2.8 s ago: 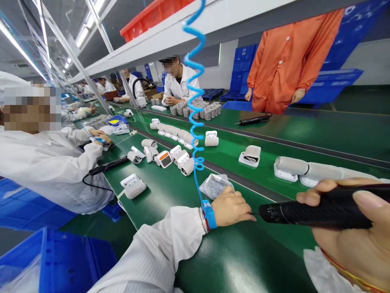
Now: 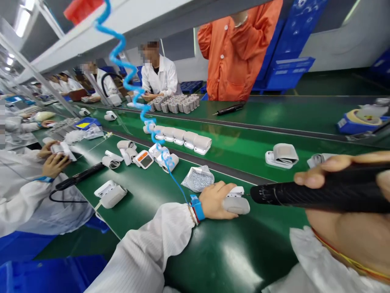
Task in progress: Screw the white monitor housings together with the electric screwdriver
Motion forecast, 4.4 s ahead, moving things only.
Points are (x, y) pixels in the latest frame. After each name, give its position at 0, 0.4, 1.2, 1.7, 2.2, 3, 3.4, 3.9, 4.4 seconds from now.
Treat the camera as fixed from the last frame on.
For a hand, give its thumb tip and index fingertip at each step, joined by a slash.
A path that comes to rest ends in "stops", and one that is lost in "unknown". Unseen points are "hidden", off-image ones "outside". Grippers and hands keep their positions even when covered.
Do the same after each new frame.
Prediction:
black electric screwdriver: (329, 191) (347, 173) (312, 163) (359, 160) outside (322, 165) (337, 171) (303, 176) (303, 176)
white monitor with grey cuff: (235, 201) (238, 202) (239, 204) (240, 200) (295, 153) (295, 153) (295, 153) hidden hidden
right hand: (363, 164)/(358, 159) (299, 162)/(295, 163) (270, 158)/(271, 163) (338, 141)/(325, 148) (377, 137)/(389, 145) (297, 153)/(296, 158) (316, 157)/(313, 159) (272, 165)/(270, 166) (275, 165)/(271, 166)

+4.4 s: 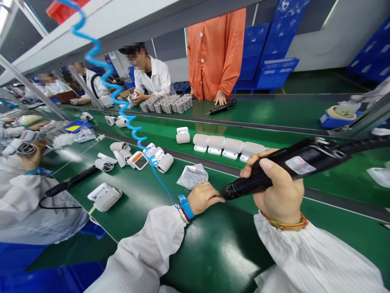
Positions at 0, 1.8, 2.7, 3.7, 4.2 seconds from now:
white monitor with grey cuff: (183, 135) (231, 199) (226, 200) stops
left hand: (226, 200)/(219, 198) (228, 213)/(227, 180) (232, 215)/(232, 188) stops

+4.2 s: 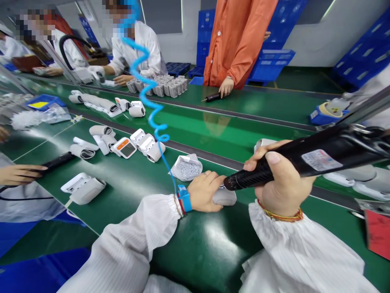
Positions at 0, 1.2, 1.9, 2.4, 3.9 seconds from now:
black electric screwdriver: (302, 159) (285, 146) (283, 146) (283, 144) (279, 164)
white monitor with grey cuff: (224, 195) (229, 157) (233, 126) stops
left hand: (222, 203)/(225, 179) (227, 161)/(217, 143) (188, 170)/(189, 168) (183, 164)/(182, 167) (219, 201)/(211, 197)
right hand: (265, 151)/(265, 153) (272, 134)/(278, 138) (269, 136)/(276, 138) (266, 134)/(272, 139) (253, 157)/(252, 155)

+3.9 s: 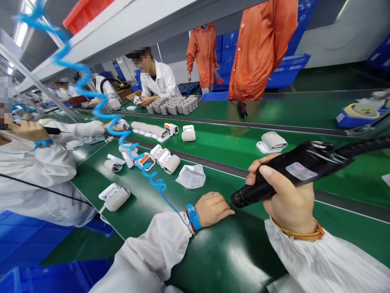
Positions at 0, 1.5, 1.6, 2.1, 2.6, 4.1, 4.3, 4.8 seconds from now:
black electric screwdriver: (286, 173) outside outside outside outside outside outside (331, 171)
white monitor with grey cuff: (188, 133) (188, 133) (188, 133) (188, 133) (232, 134) (247, 203) (245, 198) (241, 200)
white monitor with grey cuff: (171, 129) (171, 129) (171, 129) (202, 127) hidden (145, 180) stops
left hand: (236, 213)/(228, 210) (206, 153)/(203, 139) (205, 145)/(202, 133) (207, 132)/(205, 130) (208, 133)/(203, 132) (239, 201)/(232, 177) (247, 223)/(236, 179) (244, 215)/(241, 187)
right hand: (260, 166)/(260, 165) outside outside outside outside outside outside (291, 162)/(294, 159)

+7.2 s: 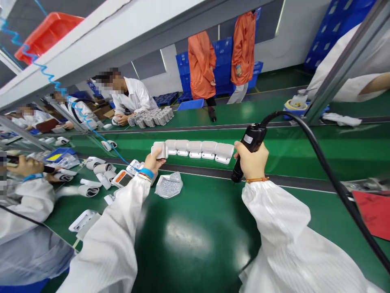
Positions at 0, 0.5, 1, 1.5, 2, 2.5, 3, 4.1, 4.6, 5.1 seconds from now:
black electric screwdriver: (249, 148) (252, 147) (251, 148) (250, 149) (246, 149) (225, 161) (220, 165) hidden hidden (279, 163)
white monitor with grey cuff: (160, 150) (169, 153) (156, 138) stops
white monitor with grey cuff: (146, 175) (146, 175) (146, 175) (146, 175) (146, 175) (146, 175) (146, 175) (149, 174) (167, 178) (218, 196)
left hand: (162, 148)/(162, 150) (166, 147)/(165, 148) (172, 145)/(171, 147) (175, 186)/(174, 187) (178, 183)/(179, 184) (213, 201)/(212, 201) (212, 202)/(212, 202) (158, 179)/(143, 167) (179, 187)/(159, 171) (225, 214)/(216, 183)
right hand: (234, 142)/(242, 143) (237, 141)/(244, 143) (237, 141)/(244, 143) (236, 142)/(243, 143) (233, 141)/(239, 144) (212, 158)/(218, 156) (202, 161)/(208, 160) unknown

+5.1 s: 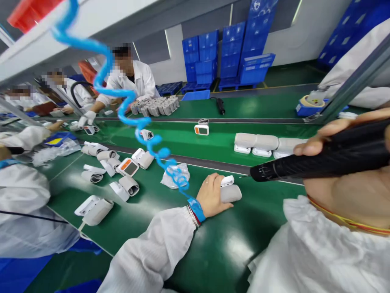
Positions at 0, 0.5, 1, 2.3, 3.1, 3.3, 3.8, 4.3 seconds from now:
black electric screwdriver: (329, 159) (273, 152) (264, 153) (269, 142) stops
white monitor with grey cuff: (229, 190) (228, 196) (227, 196) (222, 188) (236, 137) stops
white monitor with grey cuff: (145, 135) (145, 135) (145, 135) (145, 135) (145, 135) (192, 136) (205, 158) (205, 183)
left hand: (232, 208)/(225, 177) (233, 211)/(226, 183) (234, 212)/(227, 183) (225, 205)/(218, 172) unknown
right hand: (375, 120)/(353, 127) (250, 146)/(250, 145) (240, 147)/(242, 150) (254, 132)/(262, 136) (257, 130)/(259, 132) (257, 130)/(258, 130) (257, 130)/(261, 134) (254, 132)/(262, 134)

